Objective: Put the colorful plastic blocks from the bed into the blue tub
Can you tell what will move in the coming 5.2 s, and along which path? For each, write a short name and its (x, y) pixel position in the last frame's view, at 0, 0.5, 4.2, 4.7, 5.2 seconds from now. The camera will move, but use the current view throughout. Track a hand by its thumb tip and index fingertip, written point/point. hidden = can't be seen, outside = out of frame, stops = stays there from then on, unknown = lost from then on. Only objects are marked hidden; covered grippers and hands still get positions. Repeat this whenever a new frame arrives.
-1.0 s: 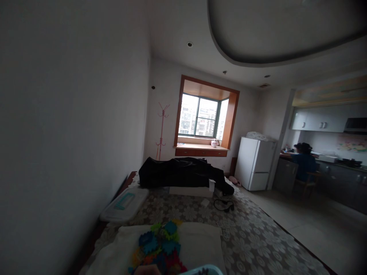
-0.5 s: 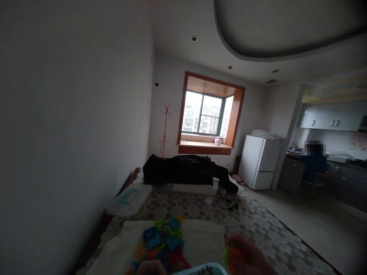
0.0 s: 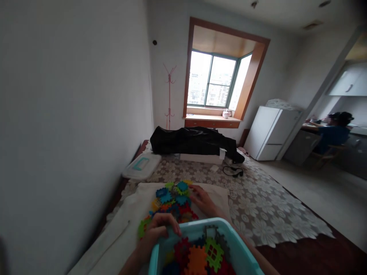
yellow square block: hidden hidden (182, 190) (198, 210) hidden
right hand: (189, 196)/(188, 187) (185, 189)/(186, 176) (183, 189)/(184, 184) (196, 206)/(186, 200) (178, 210)/(174, 201)

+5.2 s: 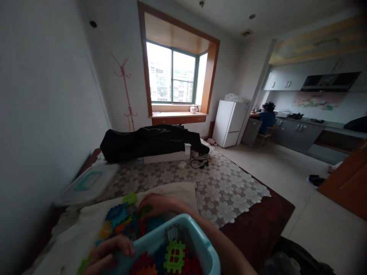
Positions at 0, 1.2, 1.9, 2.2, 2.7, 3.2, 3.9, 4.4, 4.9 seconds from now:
green window block: hidden (165, 197) (152, 271) (151, 272) (152, 271) (152, 271) outside outside outside
orange square block: hidden (152, 219) (153, 219) (152, 220) (157, 220) (159, 219) outside outside outside
turquoise square block: hidden (166, 219) (166, 219) (166, 219) (166, 219) (168, 220) (171, 265) outside outside
right hand: (140, 227)/(136, 217) (161, 199)/(159, 196) (156, 219)/(149, 205) (158, 223)/(152, 216) (161, 216)/(154, 215) (165, 216)/(162, 216) (160, 218)/(152, 211) (152, 226)/(145, 215) (147, 225)/(143, 215)

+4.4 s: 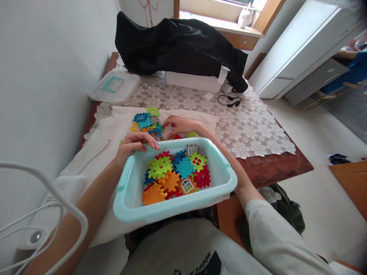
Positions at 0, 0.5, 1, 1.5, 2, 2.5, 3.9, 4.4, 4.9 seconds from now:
gray square block: hidden hidden (162, 124) (164, 123) (171, 114) (173, 169) stops
turquoise triangular block: hidden hidden hidden (155, 125) (174, 127) (187, 170) stops
turquoise square block: hidden hidden hidden hidden hidden (157, 129) (157, 129) (160, 132) (170, 127)
right hand: (168, 137)/(162, 128) (163, 135)/(160, 127) (165, 136)/(158, 125) (168, 131)/(169, 127) (180, 130)/(180, 120) (171, 130)/(168, 123) (161, 132)/(159, 127) (163, 140)/(157, 132) (174, 132)/(167, 132)

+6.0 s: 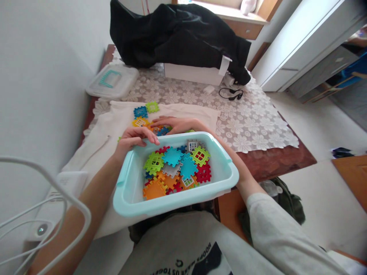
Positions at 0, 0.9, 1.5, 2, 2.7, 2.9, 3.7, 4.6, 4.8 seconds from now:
blue window block: (163, 131) (175, 122) (185, 136) (183, 149) (183, 149) (184, 149) (183, 149) hidden hidden
gray block with white window: hidden (168, 121) (178, 141) (168, 153) stops
orange block with white window: hidden (165, 131) (169, 145) stops
bunch of red, orange, green and blue blocks: hidden hidden hidden hidden (168, 129) (168, 130) (182, 118) (182, 164) (182, 165)
right hand: (164, 139)/(151, 130) (172, 122)/(171, 117) (183, 137)/(177, 133) (175, 142)/(167, 139) (164, 135)/(158, 131) (166, 140)/(159, 136) (174, 112)/(174, 106) (175, 137)/(166, 132) (176, 136)/(164, 130)

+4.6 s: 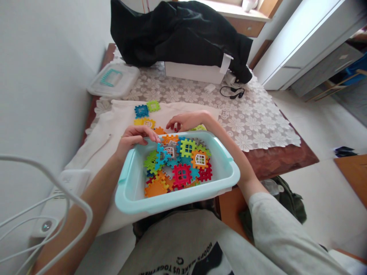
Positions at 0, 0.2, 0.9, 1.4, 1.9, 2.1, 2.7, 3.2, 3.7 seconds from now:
gray frame block: hidden hidden (178, 127) (176, 128) (178, 123) (176, 167) (175, 177) stops
green window block: hidden hidden hidden hidden (182, 123) (182, 148) stops
right hand: (176, 136)/(166, 131) (177, 135)/(164, 129) (182, 135)/(175, 131) (178, 136)/(174, 135) (180, 126)/(168, 115) (177, 124)/(173, 119) (185, 138)/(174, 137) (182, 142)/(179, 141) (181, 116)/(171, 115)

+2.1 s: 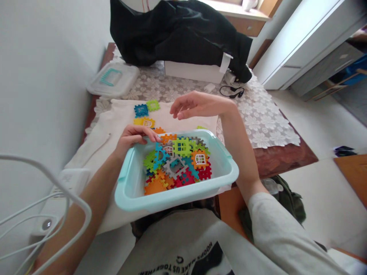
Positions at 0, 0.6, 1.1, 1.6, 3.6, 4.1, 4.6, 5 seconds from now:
gray frame block: (175, 167) (175, 176) (174, 176) (174, 176) (171, 177) stops
yellow square block: hidden hidden hidden (182, 134) (184, 179) stops
stack of red, green, orange and teal blocks: hidden hidden hidden hidden hidden (192, 125) (193, 126) (214, 116)
right hand: (177, 124)/(173, 119) (185, 138)/(174, 136) (182, 142)/(178, 141) (181, 115)/(171, 115) unknown

